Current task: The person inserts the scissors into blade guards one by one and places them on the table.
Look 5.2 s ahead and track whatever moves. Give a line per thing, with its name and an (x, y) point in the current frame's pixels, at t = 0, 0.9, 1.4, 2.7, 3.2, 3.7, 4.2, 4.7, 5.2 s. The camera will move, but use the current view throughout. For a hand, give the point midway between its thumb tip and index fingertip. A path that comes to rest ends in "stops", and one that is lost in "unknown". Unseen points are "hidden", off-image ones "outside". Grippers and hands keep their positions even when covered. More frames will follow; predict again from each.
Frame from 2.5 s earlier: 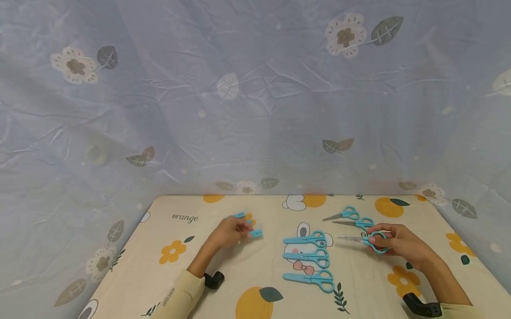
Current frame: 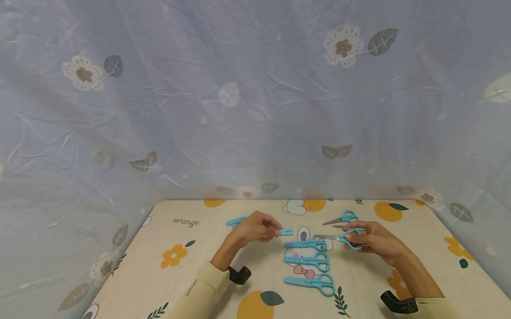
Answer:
blue-handled scissors: (343, 237) (336, 237) (333, 237) (328, 238) (326, 238) (325, 238) (323, 239) (321, 239) (319, 239)
blue blade guard: (284, 232) (291, 234) hidden (297, 237) (298, 238) stops
right hand: (342, 232) (336, 231) (333, 231) (329, 232) (328, 232) (326, 233) (324, 233) (322, 233) (319, 233)

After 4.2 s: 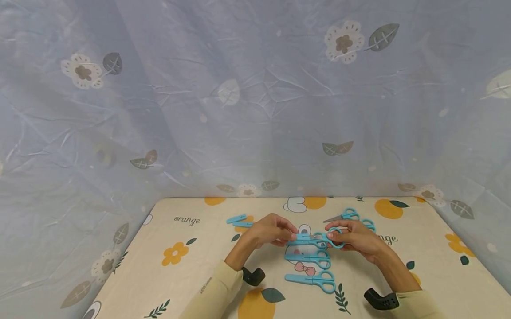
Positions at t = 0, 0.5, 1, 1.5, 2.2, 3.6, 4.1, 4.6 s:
right hand: (324, 230) (322, 230) (320, 230) (318, 231) (317, 231) (313, 231) stops

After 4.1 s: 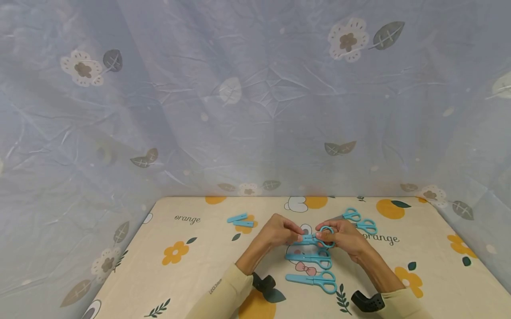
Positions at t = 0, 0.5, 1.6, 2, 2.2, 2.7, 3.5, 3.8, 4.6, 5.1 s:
blue-handled scissors: (316, 237) (315, 238) (315, 229) (314, 226) stops
blue blade guard: (307, 238) (307, 239) (305, 229) (302, 227) (302, 226) (301, 225) (301, 227) stops
left hand: (301, 236) (303, 237) (298, 229) (293, 226) (292, 226) (292, 224) (292, 224) (291, 227) (283, 232) (268, 220)
right hand: (314, 231) (313, 233) (316, 222) (318, 219) (318, 219) (320, 220) (323, 221) (325, 223) (339, 226) (355, 220)

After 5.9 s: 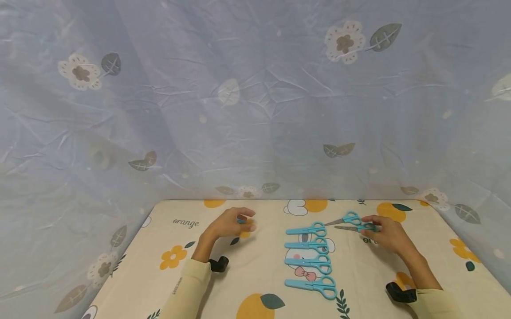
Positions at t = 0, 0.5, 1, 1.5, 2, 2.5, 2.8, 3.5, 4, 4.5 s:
left hand: (253, 220) (245, 222) (243, 223) (243, 225) (242, 227) (243, 230) (245, 231) stops

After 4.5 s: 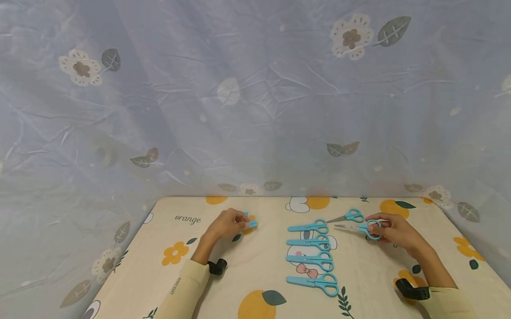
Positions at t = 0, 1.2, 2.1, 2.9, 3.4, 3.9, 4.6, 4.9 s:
blue-handled scissors: (360, 229) (350, 232) (339, 228) (331, 225) (328, 225) (327, 227) stops
blue blade guard: (251, 224) (256, 226) (265, 222) (277, 224) (284, 227) (290, 227) (294, 228) (295, 231)
left hand: (248, 224) (253, 226) (262, 223) (273, 223) (281, 226) (286, 227) (289, 228) (290, 231)
right hand: (365, 223) (353, 226) (341, 223) (332, 221) (330, 221) (328, 223) stops

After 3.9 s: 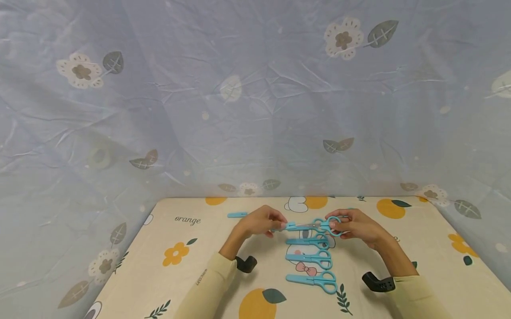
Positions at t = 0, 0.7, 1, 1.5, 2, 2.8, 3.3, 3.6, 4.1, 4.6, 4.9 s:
blue-handled scissors: (325, 225) (325, 225) (323, 227) (321, 229) (320, 230) (317, 230) (316, 231) (315, 232) stops
blue blade guard: (289, 226) (293, 227) (294, 229) (297, 231) (300, 233) (301, 233) (300, 233) (300, 234) stops
left hand: (285, 225) (288, 227) (289, 229) (292, 230) (295, 231) (296, 231) stops
right hand: (326, 221) (326, 221) (325, 223) (323, 225) (321, 225) (319, 226) (317, 227) (316, 227) stops

